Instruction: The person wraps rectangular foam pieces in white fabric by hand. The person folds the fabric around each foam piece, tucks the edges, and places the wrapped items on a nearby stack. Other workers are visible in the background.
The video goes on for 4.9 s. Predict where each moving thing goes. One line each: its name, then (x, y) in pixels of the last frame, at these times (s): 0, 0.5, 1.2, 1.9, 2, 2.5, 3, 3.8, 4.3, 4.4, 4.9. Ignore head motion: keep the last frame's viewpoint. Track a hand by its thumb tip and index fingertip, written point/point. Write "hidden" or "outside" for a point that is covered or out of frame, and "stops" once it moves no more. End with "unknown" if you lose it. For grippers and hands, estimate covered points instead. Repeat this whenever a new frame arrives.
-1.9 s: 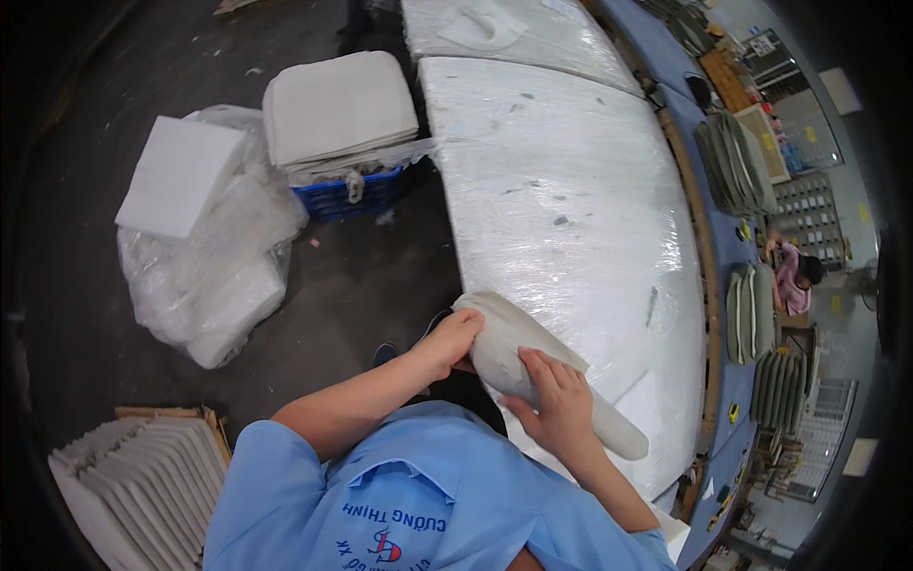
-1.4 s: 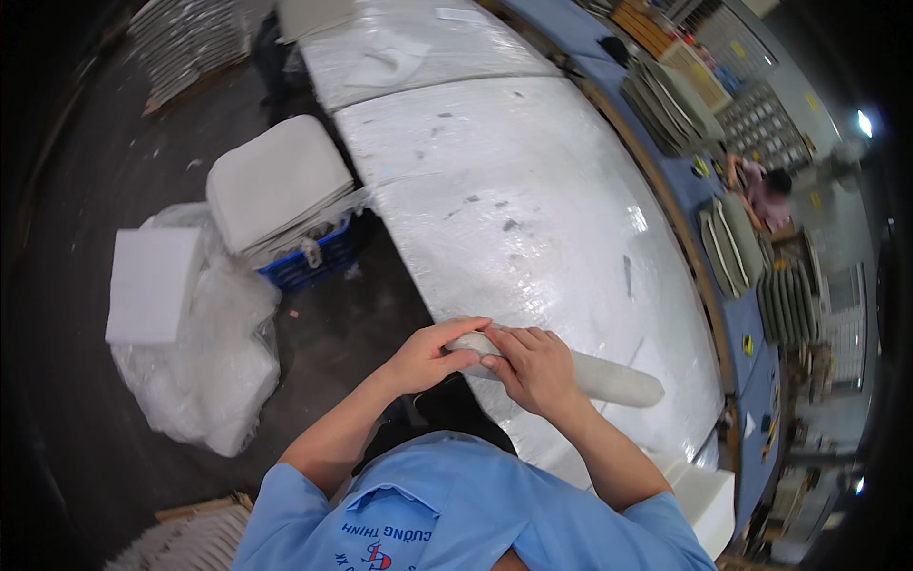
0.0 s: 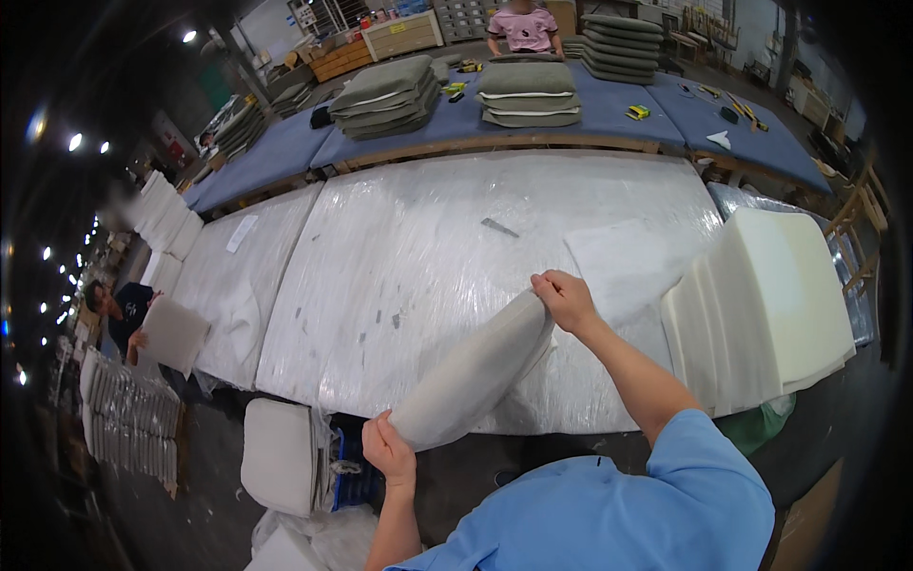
foam cushion in off-white fabric cover: (474, 374) (489, 351) (532, 345) (517, 371) (514, 376) (533, 316) (535, 325) (527, 342) (525, 301) (528, 284) (514, 297)
left hand: (381, 419)/(387, 412) (496, 370)/(477, 330) (554, 335)/(533, 325) (526, 338)/(528, 349) (524, 342)/(526, 355) (518, 275)/(516, 303) (532, 312)/(520, 306) (515, 311)/(509, 334) (479, 336)/(447, 279) (471, 349)/(437, 284) (480, 339)/(461, 299)
right hand: (530, 278)/(535, 287) (534, 263)/(516, 290) (554, 298)/(535, 314) (567, 313)/(538, 318) (559, 315)/(535, 321) (553, 321)/(539, 310) (530, 307)/(523, 316) (534, 319)/(525, 332) (520, 253)/(531, 277) (520, 241)/(539, 261) (514, 271)/(523, 259)

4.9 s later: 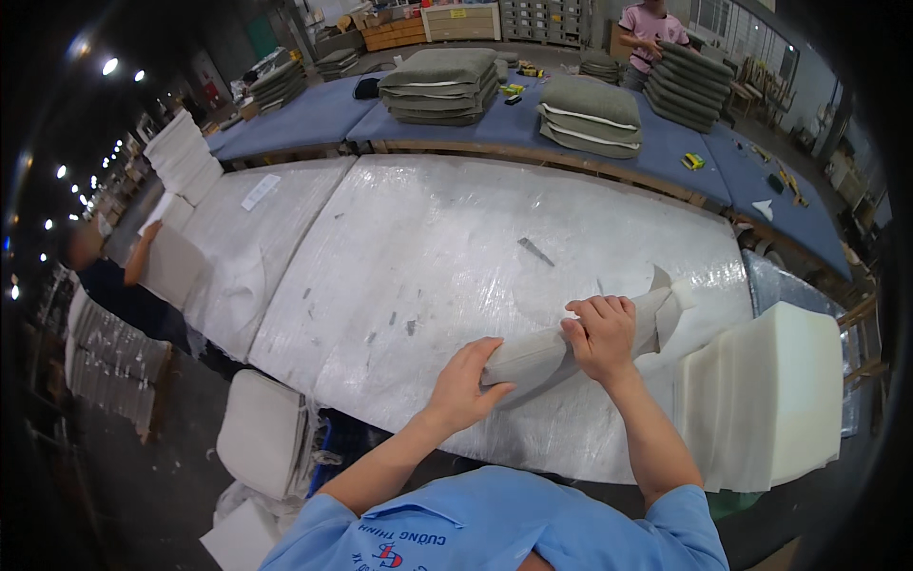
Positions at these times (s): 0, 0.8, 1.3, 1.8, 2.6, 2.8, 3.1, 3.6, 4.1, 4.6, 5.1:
foam cushion in off-white fabric cover: (556, 350) (578, 349) (573, 390) (576, 407) (588, 438) (585, 420) (600, 394) (577, 386) (577, 354) (574, 349) (584, 369)
left hand: (511, 384)/(500, 339) (527, 386)/(518, 361) (540, 444)/(545, 436) (534, 431)/(538, 426) (523, 395)/(524, 395) (501, 388)/(500, 388) (566, 429)/(567, 411) (540, 352)/(543, 364) (561, 385)/(554, 340) (558, 367)/(550, 341) (572, 404)/(566, 380)
right hand: (562, 323)/(574, 311) (530, 373)/(551, 361) (564, 441)/(574, 435) (550, 446)/(555, 428) (522, 398)/(524, 395) (560, 404)/(561, 410) (631, 426)/(622, 407) (602, 371)/(608, 363) (589, 379)/(571, 333) (577, 363)/(571, 329) (593, 397)/(586, 372)

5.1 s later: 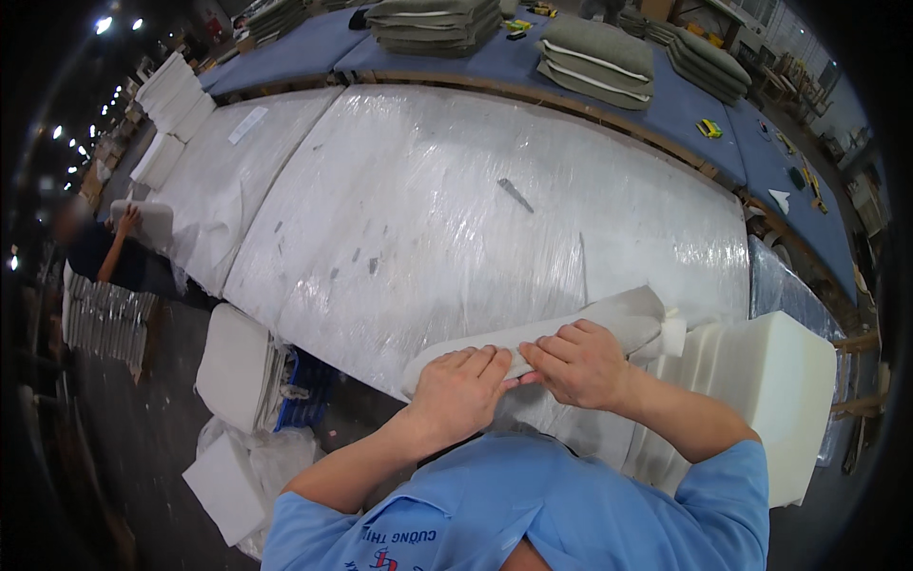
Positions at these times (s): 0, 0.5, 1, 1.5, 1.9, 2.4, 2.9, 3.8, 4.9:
foam cushion in off-white fabric cover: (528, 345) (537, 358) (534, 357) (537, 355) (538, 369) (536, 401) (542, 412) (459, 357) (506, 349)
left hand: (507, 384)/(504, 355) (516, 424)/(512, 393) (520, 432)/(512, 386) (513, 406)/(511, 378) (513, 399)/(513, 379) (510, 378)/(509, 369) (497, 349)/(489, 345) (361, 314)/(382, 312) (501, 363)/(489, 344)
right hand: (534, 379)/(529, 350) (538, 424)/(536, 398) (535, 431)/(537, 400) (530, 430)/(534, 388) (537, 425)/(530, 391) (535, 383)/(524, 366) (524, 339)/(527, 330) (533, 402)/(538, 355) (519, 365)/(543, 344)

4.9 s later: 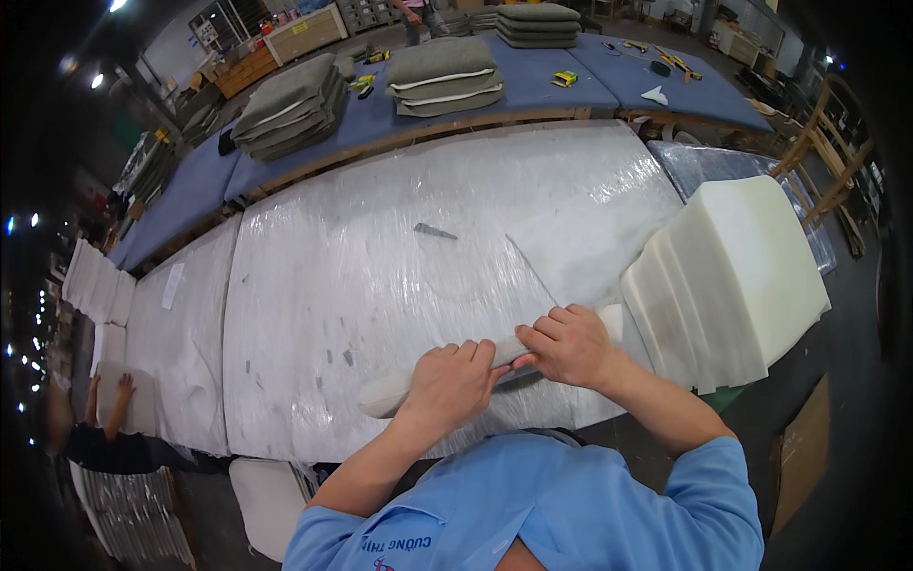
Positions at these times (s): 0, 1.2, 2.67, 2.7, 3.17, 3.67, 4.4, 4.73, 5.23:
foam cushion in off-white fabric cover: (499, 357) (518, 380) (548, 364) (548, 363) (525, 350) (521, 340) (510, 353) (508, 357) (515, 361)
left hand: (502, 371)/(482, 361) (513, 416)/(509, 392) (529, 416)/(535, 354) (528, 413)/(534, 352) (526, 377)/(521, 325) (534, 356)/(518, 316) (545, 369)/(532, 351) (553, 383)/(542, 338) (484, 417)/(456, 371)
right hand: (518, 363)/(526, 335) (536, 431)/(535, 396) (580, 384)/(589, 334) (580, 381)/(592, 333) (609, 326)/(613, 315) (557, 353)/(558, 302) (561, 350)/(567, 331) (579, 365)/(583, 326) (577, 349)/(584, 321)

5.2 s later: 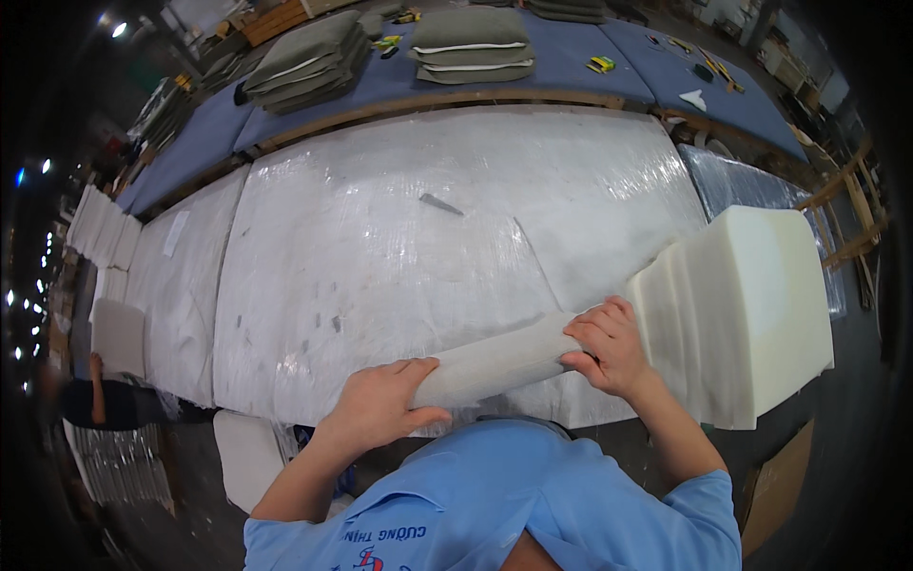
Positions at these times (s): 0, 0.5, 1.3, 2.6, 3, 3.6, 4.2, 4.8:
foam cushion in off-white fabric cover: (492, 365) (453, 361) (457, 359) (443, 379) (447, 376) (464, 380) (461, 383) (474, 367)
left hand: (450, 419)/(430, 365) (418, 386)/(393, 351) (394, 393)/(366, 349) (376, 397)/(386, 395) (374, 399)/(377, 384) (379, 417)/(371, 381) (375, 415)/(371, 403) (393, 417)/(370, 374)
right hand: (560, 363)/(574, 333) (446, 385)/(438, 334) (410, 390)/(371, 352) (402, 415)/(394, 391) (398, 402)/(395, 383) (400, 405)/(396, 388) (402, 409)/(398, 391) (390, 396)/(396, 381)

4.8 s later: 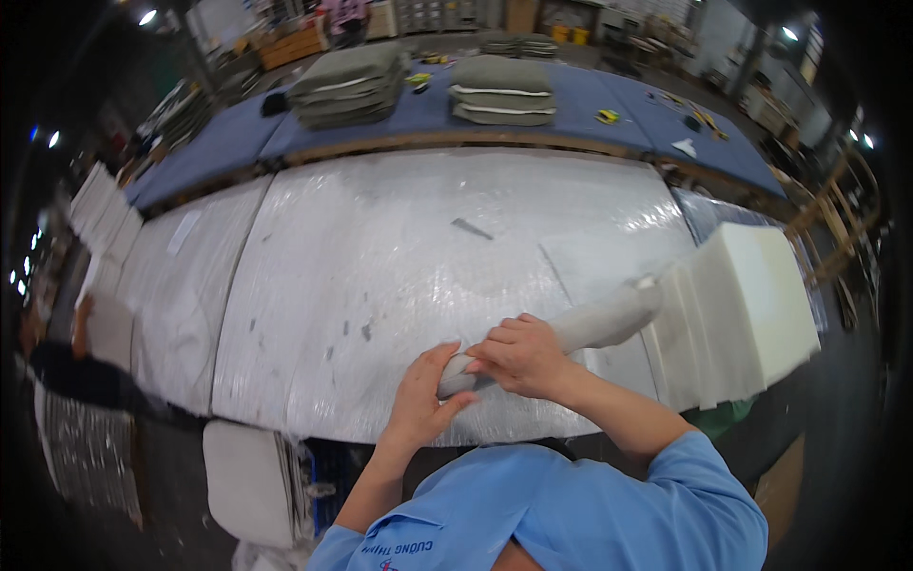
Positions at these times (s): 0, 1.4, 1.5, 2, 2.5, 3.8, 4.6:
foam cushion in off-white fabric cover: (556, 335) (518, 375) (504, 385) (484, 429) (490, 433) (414, 439) (379, 456)
left hand: (475, 392)/(454, 349) (506, 358)/(514, 311) (522, 380)/(534, 337) (520, 485)/(544, 451) (502, 481)/(533, 447) (505, 457)/(509, 455) (507, 473)/(507, 468)
right hand: (475, 369)/(480, 356) (610, 364)/(595, 368) (577, 381)/(565, 388) (521, 438)/(519, 441) (516, 445)/(512, 448) (479, 480)/(471, 470) (480, 468)/(466, 466)

